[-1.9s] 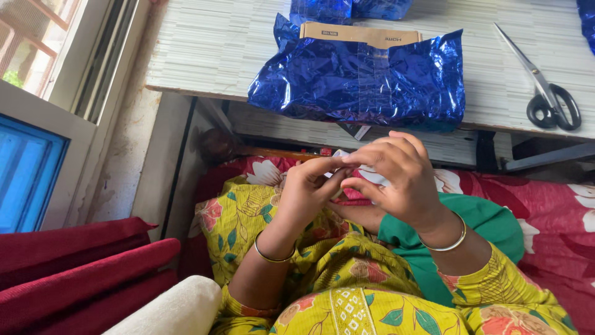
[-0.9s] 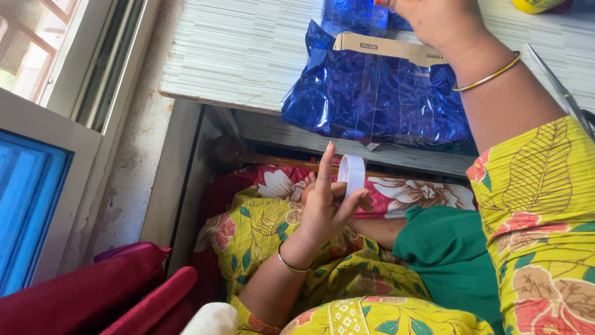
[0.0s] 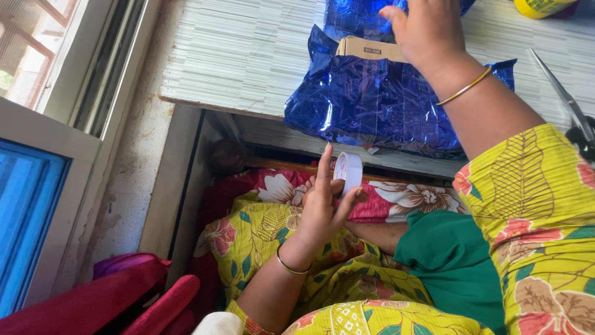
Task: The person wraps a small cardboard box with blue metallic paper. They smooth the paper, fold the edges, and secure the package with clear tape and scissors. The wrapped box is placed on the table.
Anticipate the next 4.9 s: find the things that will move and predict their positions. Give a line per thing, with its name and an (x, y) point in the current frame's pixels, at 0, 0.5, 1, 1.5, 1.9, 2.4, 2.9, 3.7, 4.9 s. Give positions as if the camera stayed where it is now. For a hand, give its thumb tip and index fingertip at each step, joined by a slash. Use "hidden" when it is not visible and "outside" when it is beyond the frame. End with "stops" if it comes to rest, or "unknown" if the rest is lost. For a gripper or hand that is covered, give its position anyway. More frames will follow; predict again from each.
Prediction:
cardboard box wrapped in blue metallic paper: (386, 100) (386, 100) (391, 99) (390, 98) (394, 104) (414, 104) (403, 100) (403, 97) (392, 99)
roll of clear tape: (348, 174) (356, 158) (360, 159) (354, 159) stops
left hand: (357, 190)/(322, 147) (318, 164)/(306, 134) (339, 57)/(324, 56) (335, 63)/(316, 77) (368, 61)/(370, 31) (370, 49)/(373, 40) (364, 46)/(366, 36) (374, 49)/(358, 37) (369, 38)/(359, 37)
right hand: (384, 12)/outside (376, 28)/(377, 28) (382, 2)/outside (364, 21)/(371, 20) (366, 30)/(373, 19) outside (466, 59)/(464, 66) (473, 59)/(477, 69) (403, 85)/(416, 43)

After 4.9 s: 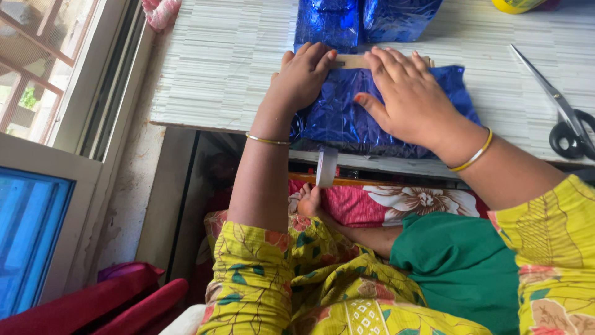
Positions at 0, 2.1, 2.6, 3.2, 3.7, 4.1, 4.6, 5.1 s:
cardboard box wrapped in blue metallic paper: (364, 110) (368, 117) (368, 117) (368, 117) (368, 117) (368, 117) (357, 109) (376, 119)
roll of clear tape: (326, 167) (326, 180) (319, 175) (319, 185) (318, 192) (323, 194) (332, 200) (416, 182)
black-handled scissors: (565, 110) hidden (418, 186) (422, 180) (522, 155) (538, 149) (567, 138) (567, 138)
left hand: (334, 57)/(329, 57) (331, 182)/(319, 159) (331, 182)/(317, 158) (327, 179)/(326, 166) (327, 176)/(328, 176) (330, 188)/(332, 183) (340, 214)/(342, 208) (424, 188)/(432, 175)
right hand: (364, 97)/(374, 59) (517, 238)/(531, 205) (440, 219)/(437, 199) (439, 202)/(426, 182) (493, 189)/(483, 164) unknown

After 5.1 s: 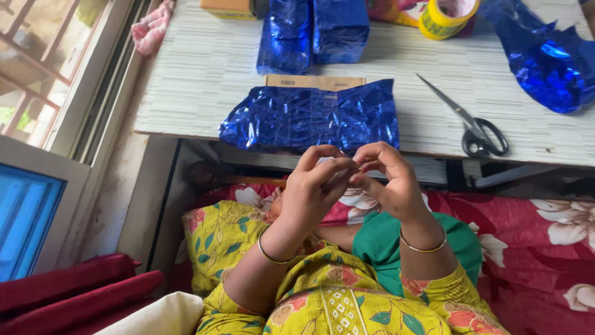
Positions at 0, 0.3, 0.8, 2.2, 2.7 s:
roll of clear tape: (333, 167) (356, 95) (338, 99) hidden hidden
left hand: (351, 176)/(353, 163) (394, 112)/(437, 87) (366, 81)/(342, 20) (261, 52)/(300, 16) (264, 48)/(302, 15)
right hand: (356, 177)/(359, 158) (432, 120)/(435, 110) (460, 64)/(447, 47) (397, 40)/(351, 11) (397, 37)/(352, 7)

